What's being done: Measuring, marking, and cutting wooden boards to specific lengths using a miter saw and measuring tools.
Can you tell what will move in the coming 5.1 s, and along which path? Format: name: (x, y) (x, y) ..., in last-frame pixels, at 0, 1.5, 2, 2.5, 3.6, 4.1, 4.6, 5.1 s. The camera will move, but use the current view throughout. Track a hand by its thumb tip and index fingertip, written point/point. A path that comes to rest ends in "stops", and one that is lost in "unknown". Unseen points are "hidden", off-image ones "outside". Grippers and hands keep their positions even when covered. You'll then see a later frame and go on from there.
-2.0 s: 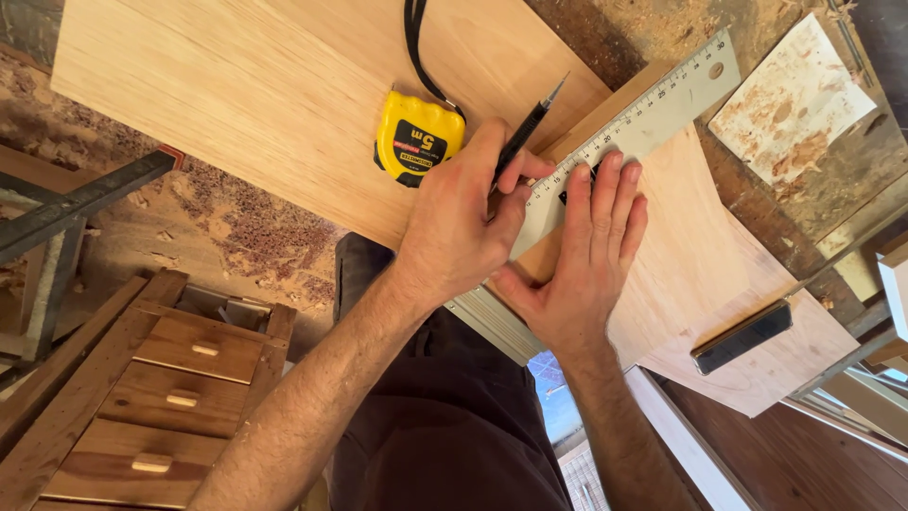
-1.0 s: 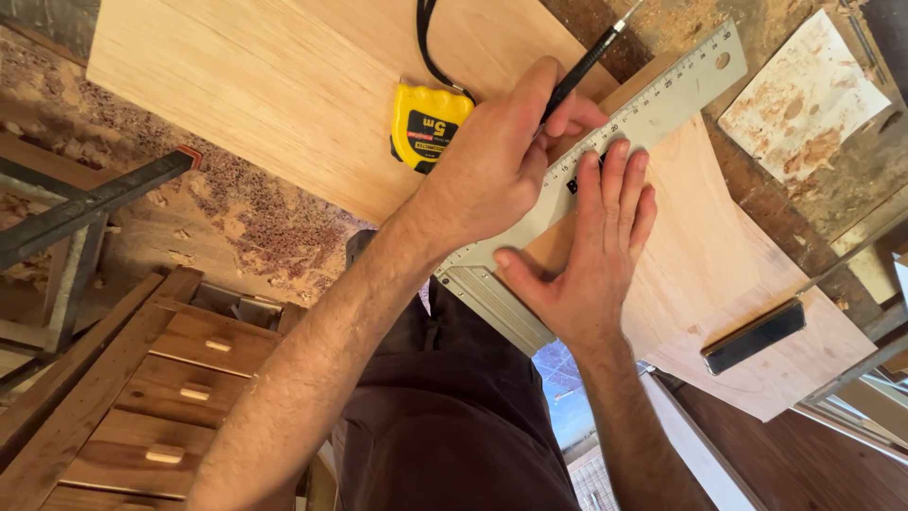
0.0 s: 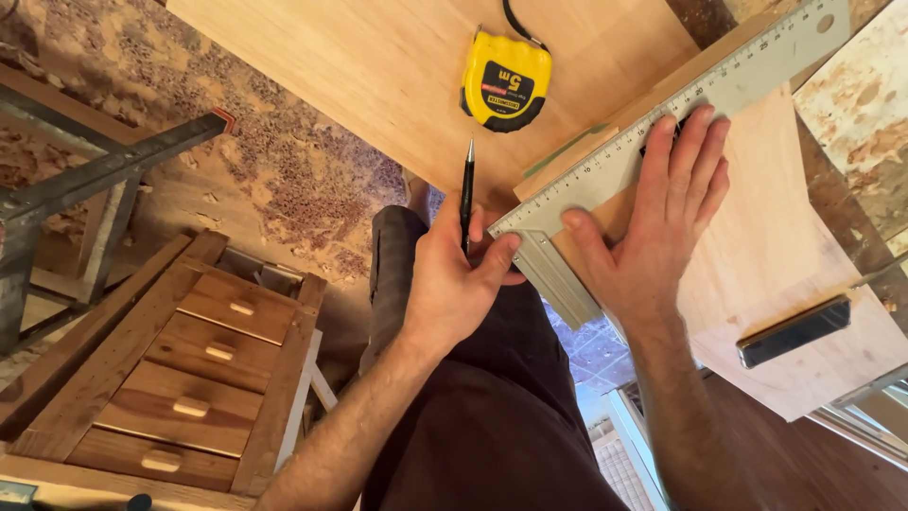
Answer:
black mechanical pencil: (467, 199) (446, 247) (399, 229) outside outside outside hidden hidden
metal try square: (624, 163) (611, 153) (533, 101) outside outside outside outside hidden
short pine board: (695, 241) (695, 241) (688, 216) (664, 216) (714, 249) (671, 300) (561, 380) outside
left hand: (516, 240)/(474, 244) (418, 256)/(403, 278) (439, 217)/(413, 212) outside outside (489, 349)/(491, 313) (511, 409)/(532, 358) outside
right hand: (568, 215)/(669, 124) (567, 216)/(673, 124) (687, 216)/(816, 137) (787, 190)/(809, 167) (738, 87)/(831, 43) (812, 263)/(822, 290) (564, 454)/(559, 448) outside

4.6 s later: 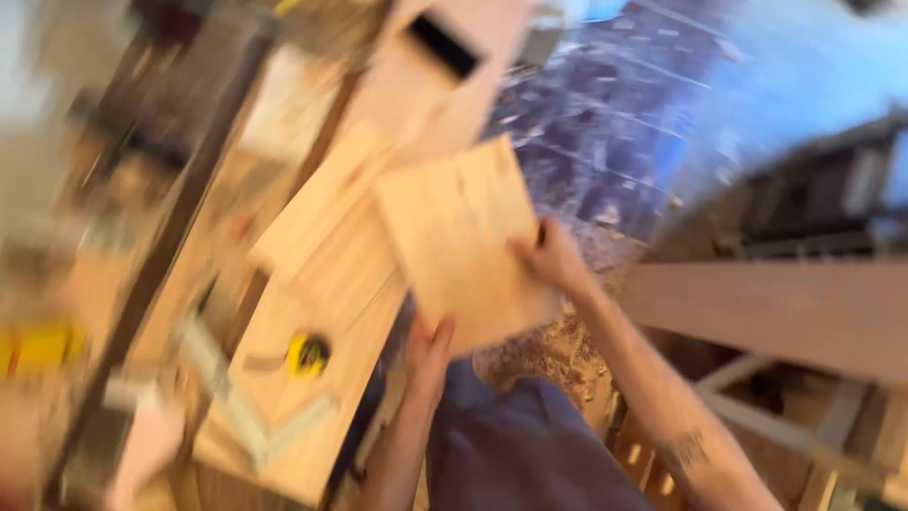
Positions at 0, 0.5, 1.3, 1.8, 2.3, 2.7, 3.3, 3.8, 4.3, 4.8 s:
short pine board: (465, 244) outside outside outside outside outside outside outside outside outside
left hand: (457, 303)/(434, 286) (770, 475)/(860, 458) outside outside outside outside outside outside outside outside
right hand: (508, 236)/(528, 225) outside outside unknown

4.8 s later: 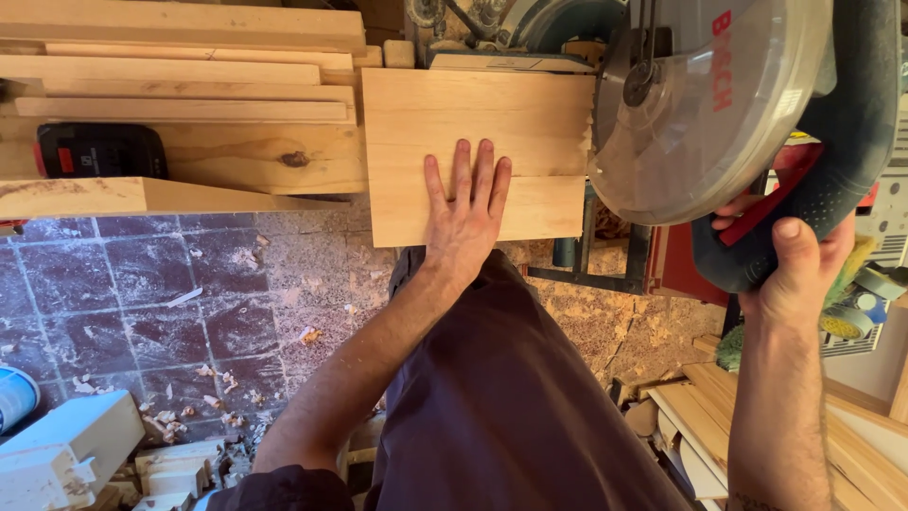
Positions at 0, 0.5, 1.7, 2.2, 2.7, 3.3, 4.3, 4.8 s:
short pine board: (477, 156) (476, 159) (473, 163) (476, 157) (476, 157) (476, 154) (481, 159) (525, 231)
Bosch miter saw: (718, 94) (717, 97) (737, 88) (717, 95) (718, 101) (706, 96) (761, 81) (744, 148)
left hand: (467, 196)/(505, 157) (468, 197)/(506, 155) (485, 200)/(520, 140) (484, 193)/(521, 141) (480, 196)/(522, 140) (478, 193)/(520, 138) (492, 216)/(528, 149) (548, 289)/(596, 249)
right hand: (785, 223)/(787, 168) (783, 223)/(788, 168) (837, 205)/(813, 153) (763, 215)/(779, 173) (761, 217)/(774, 177) (737, 220)/(756, 177) (879, 148)/(821, 162) unknown

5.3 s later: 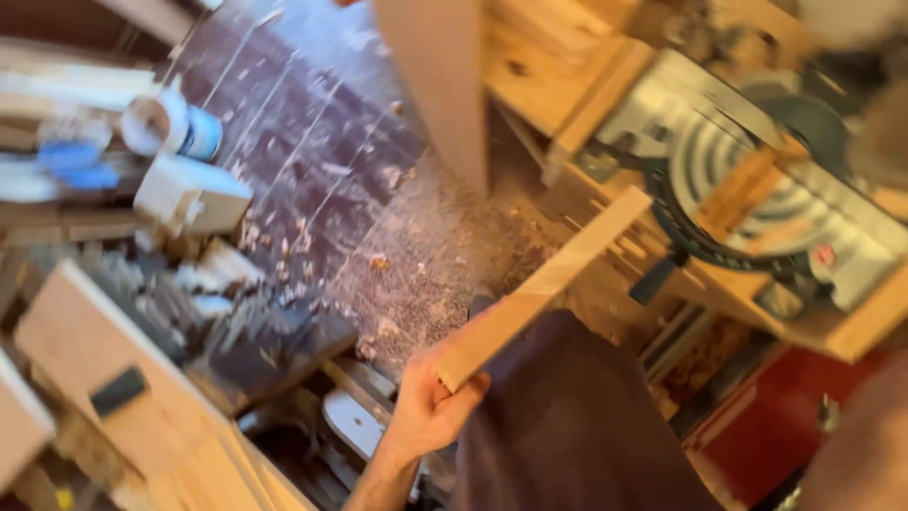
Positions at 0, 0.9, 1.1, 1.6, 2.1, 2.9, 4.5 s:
short pine board: (542, 290) (228, 508) (209, 474) (98, 294) (64, 370) (64, 370) hidden
short pine board: hidden outside outside outside outside (170, 510) (650, 207)
left hand: (488, 374)/(503, 321) outside outside outside outside outside (627, 234)/(672, 234)

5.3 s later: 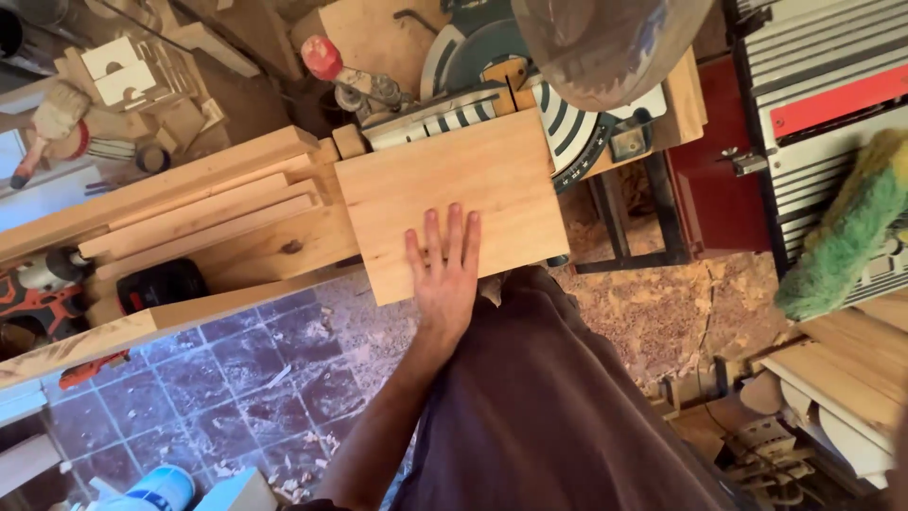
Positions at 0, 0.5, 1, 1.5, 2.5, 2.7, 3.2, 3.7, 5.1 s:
short pine board: (451, 206) (429, 203) (430, 196) stops
Bosch miter saw: hidden hidden (603, 87) (548, 102) (523, 117) (527, 114) (530, 115) (518, 115) (499, 125)
left hand: (465, 244)/(476, 211) (449, 241)/(456, 209) (450, 226)/(455, 202) (450, 219)/(454, 193) (456, 218)/(456, 193) (457, 218)/(457, 193) (457, 217)/(461, 186) (454, 218)/(461, 187) (434, 225)/(462, 173)

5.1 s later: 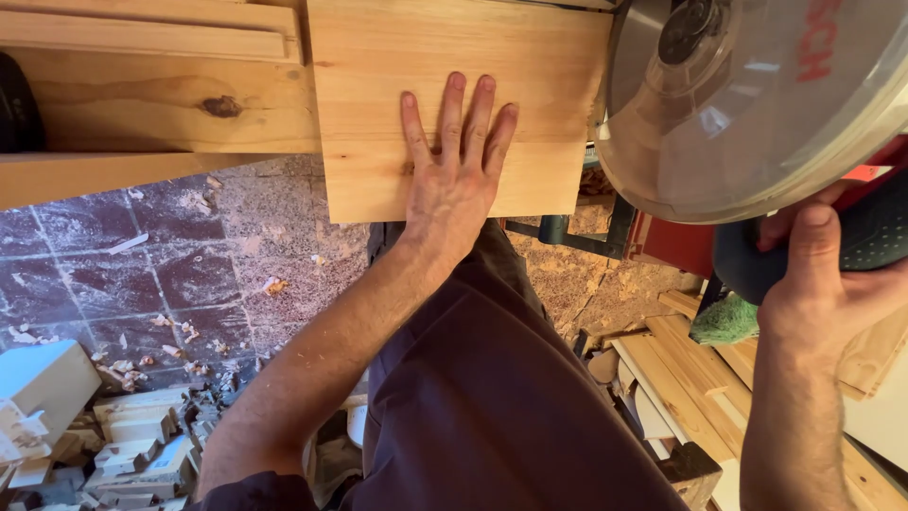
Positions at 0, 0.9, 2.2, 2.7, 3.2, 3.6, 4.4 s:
short pine board: (454, 111) (460, 108) (470, 102) (507, 136) (626, 408) (517, 453) (499, 426)
Bosch miter saw: (759, 92) (756, 90) (830, 71) outside outside stops
left hand: (440, 154)/(511, 101) (442, 150)/(516, 98) (468, 154)/(525, 99) (519, 202)/(565, 166) outside/(583, 468) outside/(500, 504) (509, 497)/(480, 476)
right hand: (814, 203)/(885, 139) (794, 204)/(851, 169) (855, 182)/outside unknown

